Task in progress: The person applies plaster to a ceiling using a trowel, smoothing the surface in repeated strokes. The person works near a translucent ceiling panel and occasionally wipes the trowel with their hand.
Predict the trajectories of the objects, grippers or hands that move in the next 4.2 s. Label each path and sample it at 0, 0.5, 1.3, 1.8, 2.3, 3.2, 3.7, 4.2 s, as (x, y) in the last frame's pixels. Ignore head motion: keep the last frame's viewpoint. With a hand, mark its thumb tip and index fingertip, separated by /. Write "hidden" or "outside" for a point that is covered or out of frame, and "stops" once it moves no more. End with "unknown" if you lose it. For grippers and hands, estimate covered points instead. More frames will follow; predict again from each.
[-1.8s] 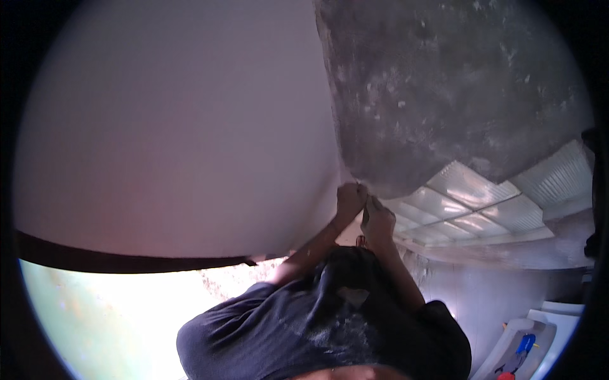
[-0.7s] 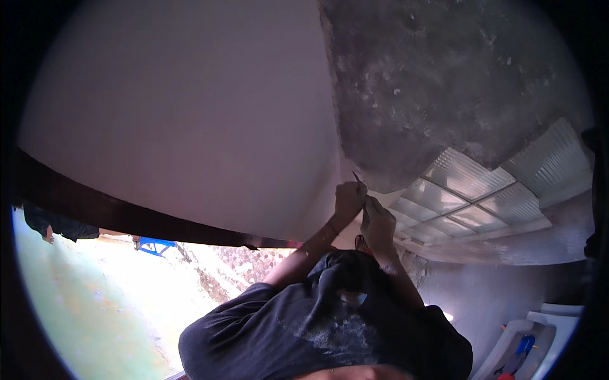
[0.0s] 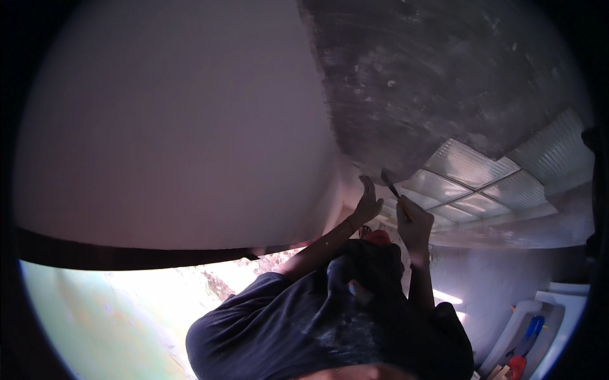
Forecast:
putty knife with yellow handle: (396, 193) (366, 180) (367, 181) (375, 200) (386, 214) (367, 192) (358, 198) (378, 188)
left hand: (378, 197)/(367, 174) (365, 180)/(378, 180) (360, 177)/(373, 185) (366, 191)/(376, 193) (382, 200)/(385, 207) (369, 184)/(376, 194) (360, 186)/(351, 187) (377, 186)/(367, 187)
right hand: (399, 205)/(400, 198) (371, 201)/(370, 185) (373, 206)/(371, 183) (380, 207)/(383, 200) (388, 228)/(395, 217) (365, 194)/(359, 193) (362, 180)/(351, 187) (377, 181)/(368, 186)

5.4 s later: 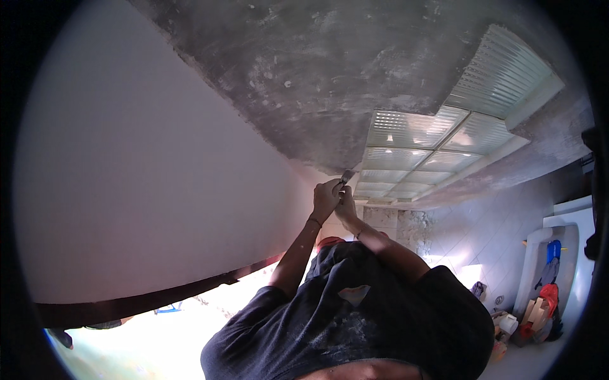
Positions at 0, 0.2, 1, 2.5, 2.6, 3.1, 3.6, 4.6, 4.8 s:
putty knife with yellow handle: (342, 185) (346, 183) (357, 171) (364, 176) (362, 177) (360, 178) (354, 181) stops
left hand: (341, 185)/(340, 183) (345, 181)/(344, 182) (358, 170)/(354, 172) (365, 176)/(374, 173) (362, 176)/(372, 173) (357, 176)/(366, 177) (352, 183)/(357, 181) (357, 178)/(359, 181) (359, 179)/(361, 182)
right hand: (330, 197)/(337, 189) (333, 193)/(339, 185) (336, 183)/(345, 168) (372, 188)/(369, 178) (371, 187)/(369, 179) (366, 190)/(365, 185) (362, 195)/(359, 190) (366, 194)/(361, 185) (366, 197)/(360, 188)

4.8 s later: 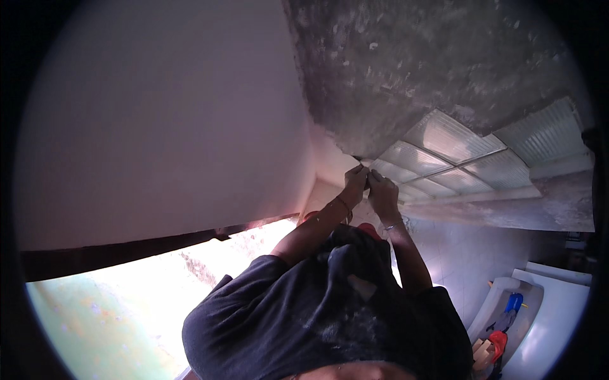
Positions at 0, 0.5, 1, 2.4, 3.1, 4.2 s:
putty knife with yellow handle: (364, 167) (360, 166) (363, 177) (351, 166) (344, 158) (337, 152)
left hand: (369, 166)/(370, 169) (361, 165)/(362, 168) (360, 165)/(361, 166) (351, 166)/(351, 170) (347, 154)/(348, 157) (336, 148)/(336, 156)
right hand: (372, 186)/(369, 175) (364, 183)/(363, 175) (363, 181)/(361, 168) (352, 181)/(351, 171) (351, 181)/(350, 164) (342, 175)/(340, 159)

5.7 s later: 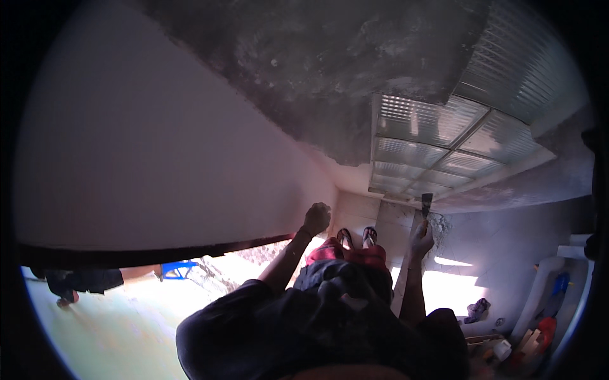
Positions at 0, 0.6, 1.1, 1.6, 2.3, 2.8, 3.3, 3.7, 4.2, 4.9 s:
putty knife with yellow handle: (425, 215) (412, 215) (404, 197) (391, 178) (366, 161) (369, 154) (370, 148) (369, 151) (366, 153) (369, 146)
left hand: (329, 215)/(329, 211) (346, 215)/(350, 210) (352, 177)/(351, 169) (361, 165)/(359, 156) (366, 159)/(366, 158) (366, 151)/(356, 150) (365, 150)/(358, 145) (367, 150)/(357, 147) (367, 154)/(361, 151) (370, 168)/(356, 159)
right hand: (424, 222)/(423, 223) (405, 223)/(409, 218) (414, 204)/(426, 197) (403, 185)/(420, 173) (376, 177)/(385, 167) unknown

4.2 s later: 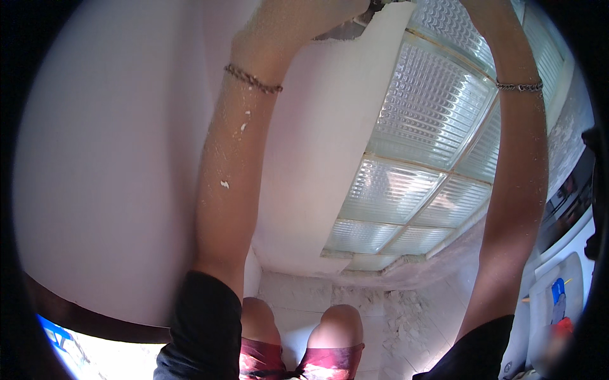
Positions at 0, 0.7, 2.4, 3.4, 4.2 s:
putty knife with yellow handle: (381, 4) (378, 13) (415, 10) (376, 118) (357, 148)
left hand: outside (352, 145)/(318, 109) (331, 211)/(321, 195) (360, 136)/(392, 141) (343, 109)/(377, 127)

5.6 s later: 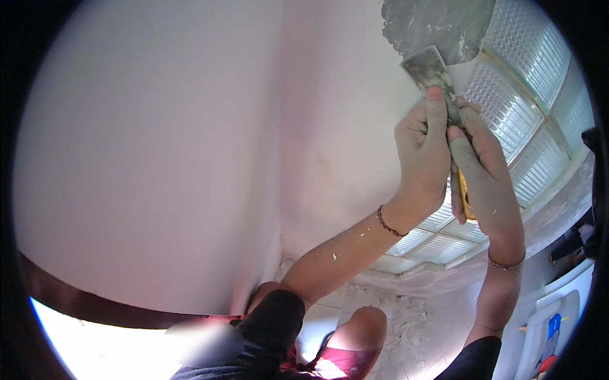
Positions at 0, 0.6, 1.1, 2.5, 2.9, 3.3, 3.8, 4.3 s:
putty knife with yellow handle: (454, 122) (447, 122) (431, 107) (424, 109) (420, 102) (417, 92) (417, 94) (417, 83)
left hand: (430, 85)/(467, 108) (424, 78)/(466, 107) (403, 65)/(448, 92) (399, 54)/(437, 86) (398, 52)/(433, 82) (394, 40)/(430, 73) (391, 30)/(425, 61) (385, 16)/(423, 49)
right hand: (451, 123)/(437, 116) (446, 128)/(433, 121) (434, 116)/(427, 116) (421, 106)/(405, 100) (421, 104)/(401, 101) (417, 92)/(399, 95) (416, 84)/(401, 99) (410, 70)/(395, 82)

